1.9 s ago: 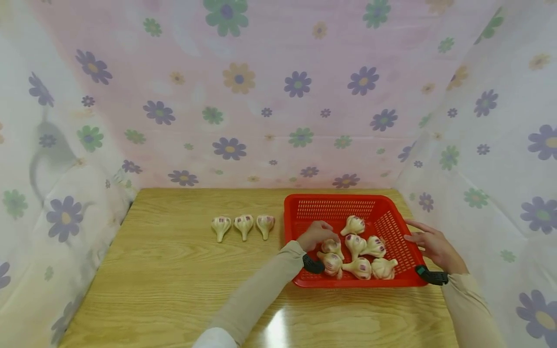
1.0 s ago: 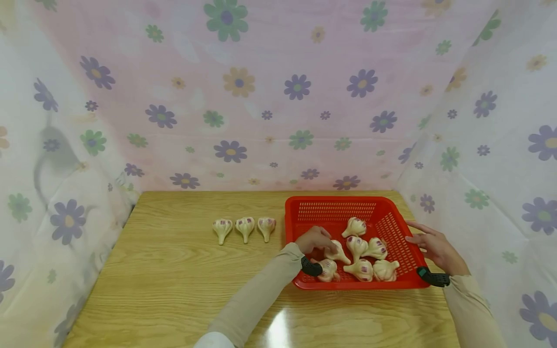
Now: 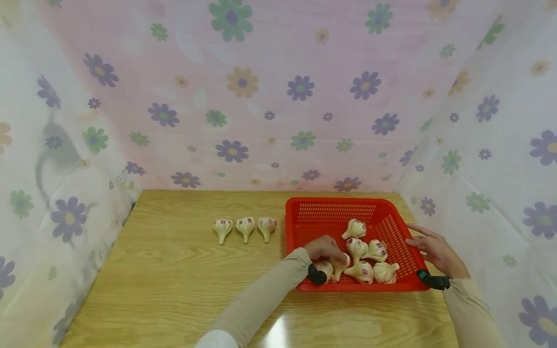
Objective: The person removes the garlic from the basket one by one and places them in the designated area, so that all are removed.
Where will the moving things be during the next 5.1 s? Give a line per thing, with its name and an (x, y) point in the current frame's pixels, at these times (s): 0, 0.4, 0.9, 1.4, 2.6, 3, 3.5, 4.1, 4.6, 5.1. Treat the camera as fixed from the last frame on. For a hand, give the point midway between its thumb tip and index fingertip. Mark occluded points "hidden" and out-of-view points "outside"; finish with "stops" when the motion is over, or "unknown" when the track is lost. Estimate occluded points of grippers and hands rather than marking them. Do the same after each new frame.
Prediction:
white garlic bulb with purple marks: (340, 263) (337, 244) (334, 234) (326, 232) (292, 220) (283, 217) (272, 215) (258, 214) (244, 213) (229, 215)
left hand: (349, 264) (349, 240) (346, 231) (337, 228) (303, 214) (292, 211) (280, 210) (266, 208) (251, 208) (235, 207)

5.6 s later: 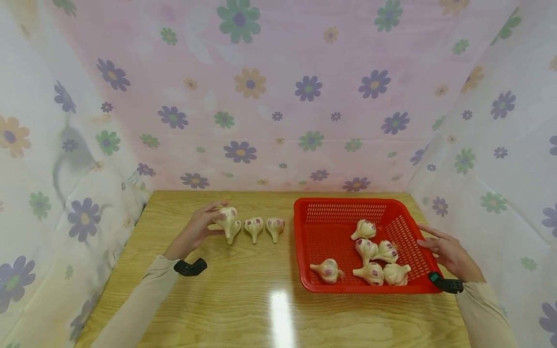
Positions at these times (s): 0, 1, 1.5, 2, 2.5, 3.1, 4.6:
white garlic bulb with purple marks: (227, 218) (209, 223) (208, 227) stops
left hand: (235, 210) (216, 215) (217, 220) (220, 222) (218, 222) (217, 221) (217, 214)

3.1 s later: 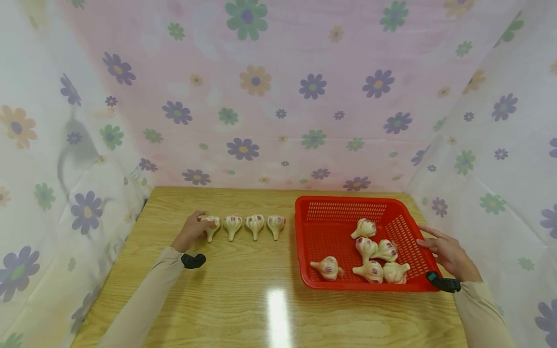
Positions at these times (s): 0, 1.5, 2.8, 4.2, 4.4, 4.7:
left hand: (219, 217) (219, 211) (273, 207) (325, 226) (328, 228) (338, 236)

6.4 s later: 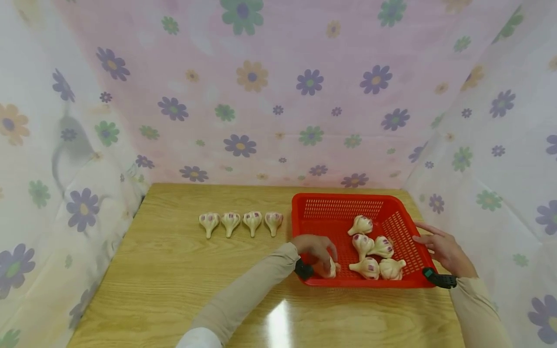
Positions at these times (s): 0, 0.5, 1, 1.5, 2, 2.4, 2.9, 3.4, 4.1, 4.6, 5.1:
white garlic bulb with purple marks: (326, 268) (331, 253) (324, 236) (317, 228) (296, 223) (283, 223) (266, 221) (248, 220) (225, 219) (218, 222) (210, 221)
left hand: (341, 268) (345, 255) (340, 234) (331, 225) (307, 219) (295, 218) (278, 214) (261, 212) (234, 209) (226, 211) (218, 210)

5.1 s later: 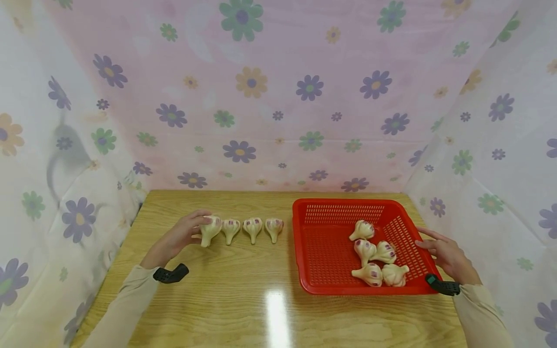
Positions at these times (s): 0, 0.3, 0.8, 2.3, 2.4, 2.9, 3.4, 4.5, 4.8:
white garlic bulb with purple marks: (210, 228) (209, 231) (209, 233) (188, 225) stops
left hand: (218, 217) (214, 220) (216, 223) (193, 215) (194, 215) (194, 214) (193, 210) (242, 200) (255, 201)

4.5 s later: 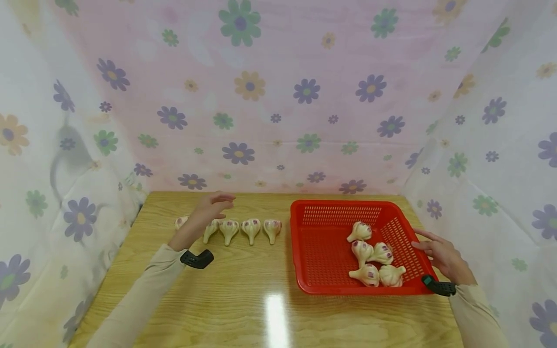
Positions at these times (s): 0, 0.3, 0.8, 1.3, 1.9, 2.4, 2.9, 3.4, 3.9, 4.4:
left hand: (240, 200) (253, 201) (284, 206) (318, 216) (348, 234) (366, 244) (382, 265) (381, 275) unknown

